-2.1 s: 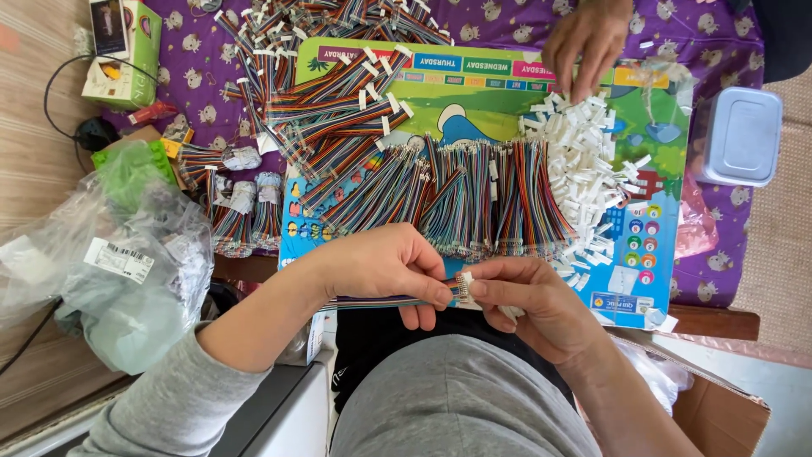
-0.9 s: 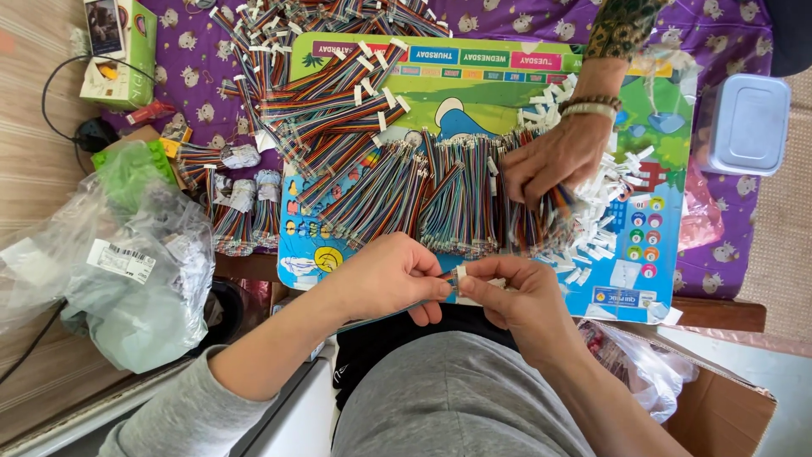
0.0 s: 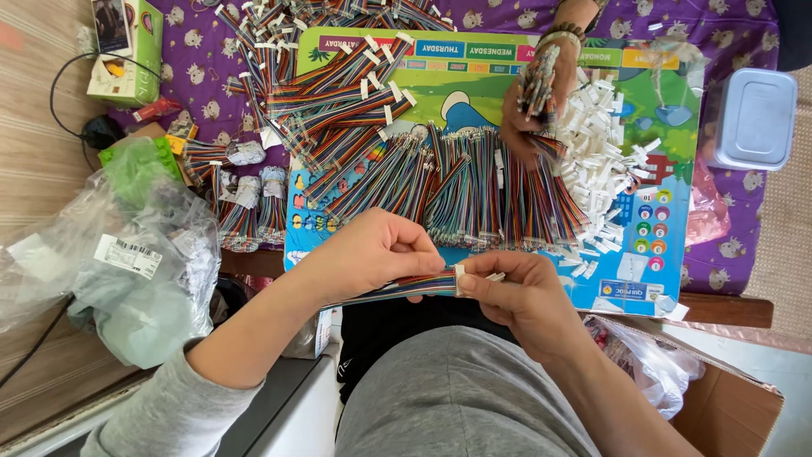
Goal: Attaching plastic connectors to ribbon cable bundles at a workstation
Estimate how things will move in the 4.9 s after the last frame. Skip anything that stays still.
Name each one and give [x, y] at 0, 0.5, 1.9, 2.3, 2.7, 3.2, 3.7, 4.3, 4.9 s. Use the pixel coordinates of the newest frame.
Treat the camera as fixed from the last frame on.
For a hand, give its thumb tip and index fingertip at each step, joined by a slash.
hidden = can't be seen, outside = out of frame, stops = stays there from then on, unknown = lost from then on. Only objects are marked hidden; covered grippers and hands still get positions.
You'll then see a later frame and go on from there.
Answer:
rainbow ribbon cable: [396, 291] [415, 294] [437, 262] [335, 98] stops
rainbow ribbon cable: hidden hidden hidden hidden [407, 203] [428, 198] [464, 194] [423, 234] [419, 297]
white plastic connector: [459, 279] [463, 280] [460, 263] [391, 86] stops
handful of white connectors: [496, 278] [510, 305] hidden [523, 273] [470, 284] [483, 296] hidden hidden hidden
left hand: [440, 265]/[440, 272] [452, 264]/[442, 277] [439, 265]/[430, 280] [390, 152]/[383, 150] [416, 228]/[406, 235] [448, 241]/[461, 243] [465, 261]/[471, 249] [414, 168]/[432, 169] [474, 245]/[471, 259]
right hand: [461, 283]/[459, 272] [464, 284]/[459, 273] [461, 269]/[462, 264] [509, 222]/[490, 236] [446, 250]/[435, 256] [456, 261]/[442, 273] [452, 272]/[448, 284] [447, 300]/[487, 322] [475, 214]/[465, 221]

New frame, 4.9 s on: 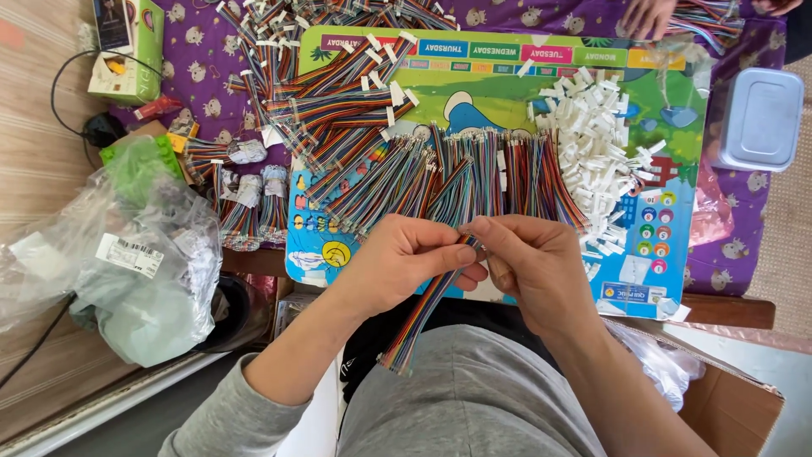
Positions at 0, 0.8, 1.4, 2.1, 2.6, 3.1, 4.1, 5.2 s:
rainbow ribbon cable: [424, 305] [405, 306] [388, 315] [389, 307] [397, 305] [422, 297] [439, 274] [352, 110]
white plastic connector: hidden [477, 258] [478, 281] [473, 288] [475, 281] [471, 284] [468, 270] [409, 107]
handful of white connectors: hidden [511, 287] [526, 306] [528, 308] [510, 278] [504, 281] hidden [491, 300]
left hand: [479, 254]/[476, 267] [464, 288]/[465, 296] [458, 306]/[453, 315] [453, 301]/[454, 311] [460, 296]/[461, 307] [453, 289]/[453, 314] [457, 277]/[445, 299] [429, 230]/[408, 236]
right hand: [481, 222]/[470, 228] [487, 264]/[471, 248] [486, 286]/[472, 276] [485, 291]/[471, 275] [476, 288]/[474, 276] [473, 284]/[470, 273] [466, 269]/[465, 266] [460, 258]/[448, 260]

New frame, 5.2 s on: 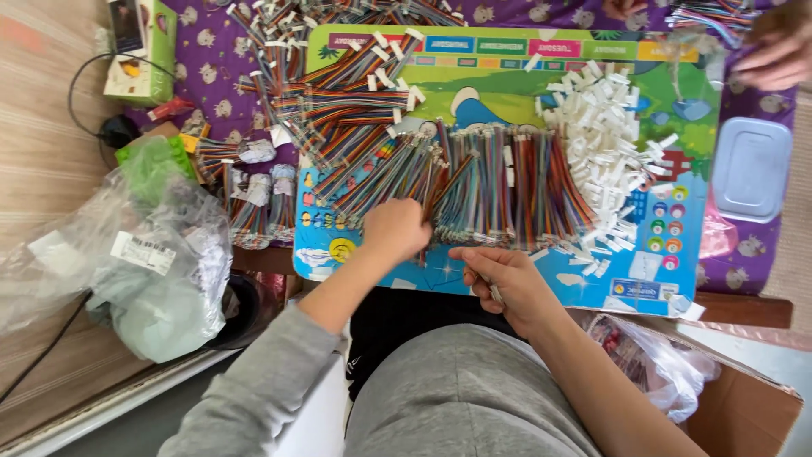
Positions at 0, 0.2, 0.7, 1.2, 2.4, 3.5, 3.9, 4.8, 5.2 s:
rainbow ribbon cable: [422, 197] [431, 209] [452, 196] [440, 290] [432, 304] [430, 306] [434, 302] [420, 294] [415, 296]
white plastic connector: hidden hidden hidden hidden hidden hidden hidden [482, 249] [486, 271]
handful of white connectors: [496, 294] [485, 300] hidden hidden hidden hidden hidden [520, 279] [526, 304]
left hand: [434, 226]/[413, 232] [440, 222]/[432, 235] [477, 243]/[482, 240] [483, 237]/[487, 243] [482, 261]/[480, 262] [483, 256]/[477, 264] [486, 252]/[479, 273] [477, 275]/[480, 280] [475, 286]/[476, 291]
right hand: [464, 253]/[453, 256] [459, 259]/[445, 277] [460, 271]/[465, 293] [497, 229]/[478, 238] [478, 226]/[475, 248] [492, 223]/[482, 255] [477, 219]/[467, 228] [489, 252]/[474, 235] [488, 280]/[476, 269]

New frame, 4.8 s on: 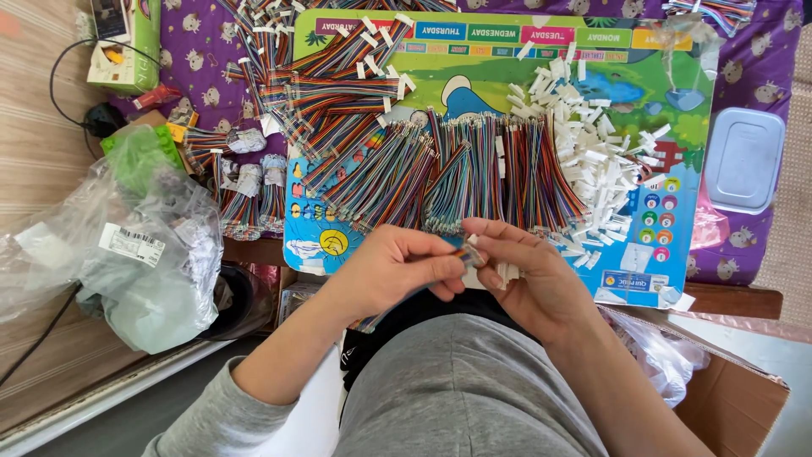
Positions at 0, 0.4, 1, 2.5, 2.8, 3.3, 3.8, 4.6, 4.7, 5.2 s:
rainbow ribbon cable: [409, 287] [402, 289] [390, 289] [430, 265] [428, 255] [402, 243] [360, 83] stops
white plastic connector: [472, 241] [476, 263] [472, 278] [463, 264] [466, 257] [456, 242] [402, 48] stops
handful of white connectors: [510, 272] [515, 297] [522, 301] [511, 272] [513, 266] [516, 268] [520, 269] [504, 265] [509, 268] [507, 291]
left hand: [465, 268]/[468, 272] [463, 279]/[464, 284] [450, 289]/[450, 296] [450, 269]/[446, 290] [448, 268]/[440, 291] [440, 249]/[439, 265] [408, 242]/[394, 214] [466, 224]/[459, 231] [467, 233]/[457, 237] [481, 240]/[472, 233]
right hand: [479, 245]/[464, 227] [477, 272]/[466, 261] [481, 281]/[468, 264] [462, 267]/[464, 259] [465, 256]/[466, 249] [458, 241]/[457, 236] [504, 219]/[487, 227] [490, 220]/[477, 233] [487, 227]/[478, 232] [480, 254]/[470, 267]

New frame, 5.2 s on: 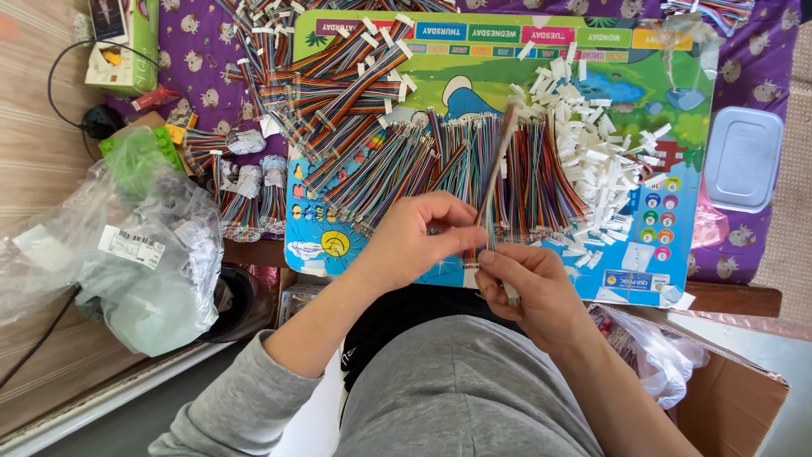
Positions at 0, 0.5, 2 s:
rainbow ribbon cable: [492, 188] [456, 196] [434, 292]
left hand: [485, 241]/[476, 234] [481, 219]/[487, 220] [481, 251]/[481, 254]
right hand: [484, 255]/[473, 268] [468, 270]/[471, 296] [485, 212]/[465, 227]

